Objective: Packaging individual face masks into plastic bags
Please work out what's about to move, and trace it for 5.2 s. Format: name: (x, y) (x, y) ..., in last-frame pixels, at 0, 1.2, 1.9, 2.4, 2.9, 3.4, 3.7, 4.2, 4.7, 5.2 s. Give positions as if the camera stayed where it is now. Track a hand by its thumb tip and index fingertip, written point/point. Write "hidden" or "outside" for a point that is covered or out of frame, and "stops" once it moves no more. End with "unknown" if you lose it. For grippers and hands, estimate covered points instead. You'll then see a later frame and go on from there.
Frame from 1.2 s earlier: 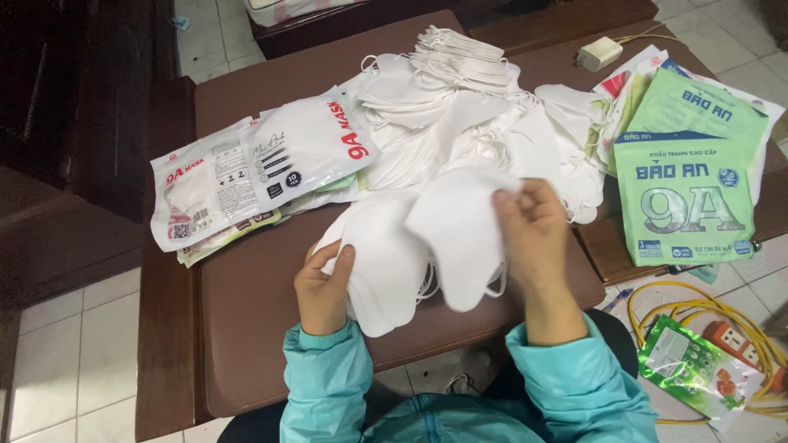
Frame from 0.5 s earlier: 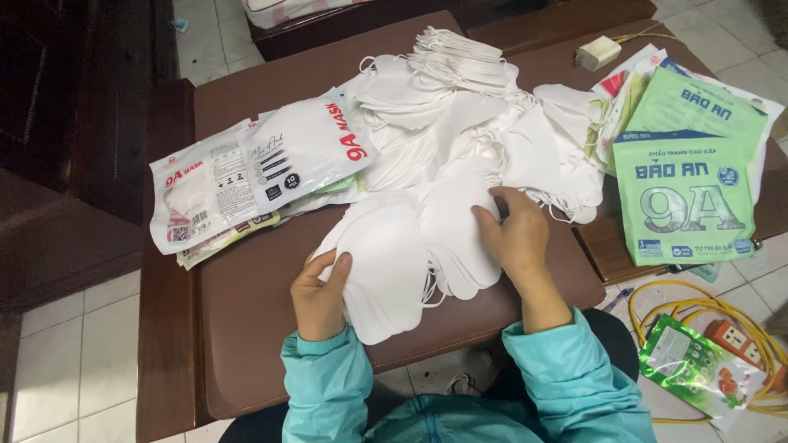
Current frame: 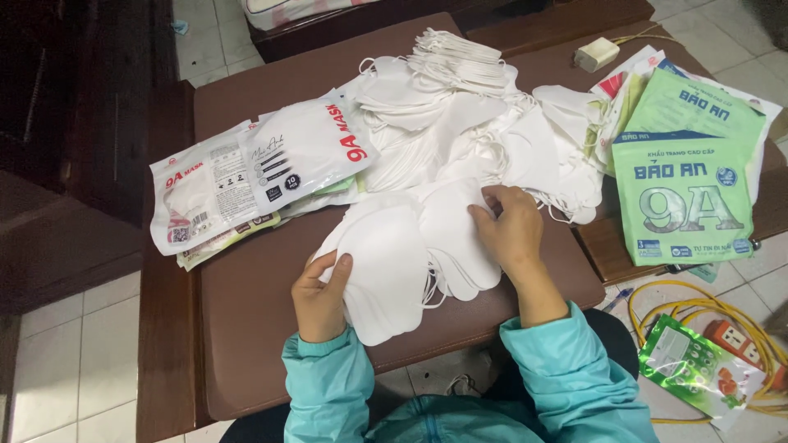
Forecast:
stack of white face masks: (379, 273) (376, 285) (377, 273) (388, 277) (372, 272) (386, 270) (419, 277) (430, 266) (416, 273) (368, 260)
white folded face mask: (456, 229) (422, 244) (379, 267) hidden hidden hidden hidden hidden hidden hidden
white folded face mask: hidden hidden (465, 233) (398, 266) (374, 265) hidden hidden hidden hidden hidden
white folded face mask: hidden hidden hidden hidden (458, 237) (469, 242) (446, 252) (442, 247) (450, 244) (368, 249)
left hand: (353, 259)/(345, 252) (355, 258)/(353, 254) (350, 259)/(342, 255) (369, 262)/(358, 254) (343, 261)/(334, 256) (363, 258)/(352, 251) (398, 258)/(390, 246) (402, 246)/(397, 239) (392, 249)/(388, 243) (337, 250)/(331, 248)
right hand: (476, 209)/(487, 193) (462, 212)/(467, 210) (497, 208)/(508, 199) (437, 240)/(442, 225) (482, 224)/(500, 200) (506, 214)/(513, 200) (480, 226)/(493, 200) (474, 241)/(485, 228) (486, 228)/(495, 221) (463, 222)/(492, 192)

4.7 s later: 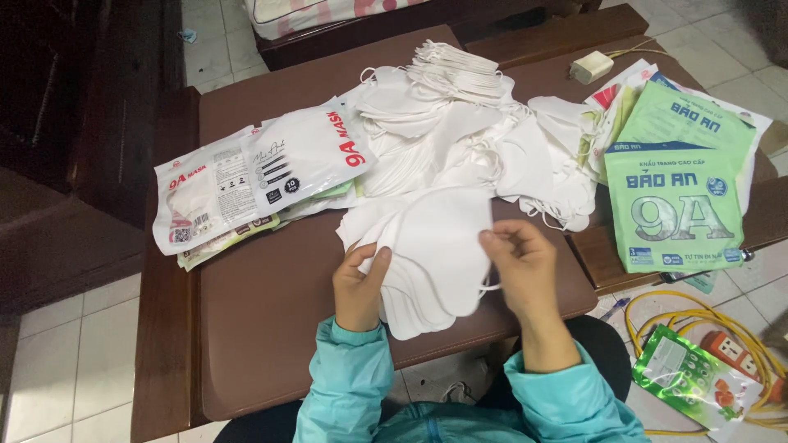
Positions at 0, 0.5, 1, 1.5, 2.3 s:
stack of white face masks: (412, 277) (365, 263) (351, 267) (321, 271) (432, 217)
white folded face mask: (446, 249) (365, 252) hidden hidden hidden
small bunch of white masks: hidden (448, 221) (463, 209) (467, 178) hidden
small bunch of white masks: (364, 221) (364, 221) (364, 221) (378, 223) (535, 174)
left hand: (389, 252)/(385, 247) (335, 252)/(329, 250) (314, 258)/(312, 258) (282, 265)/(282, 261) (405, 198)/(399, 193)
right hand: (482, 233)/(491, 226) (459, 227)/(488, 198) (478, 216)/(519, 177) (384, 253)/(395, 217) (537, 189)/(584, 151)

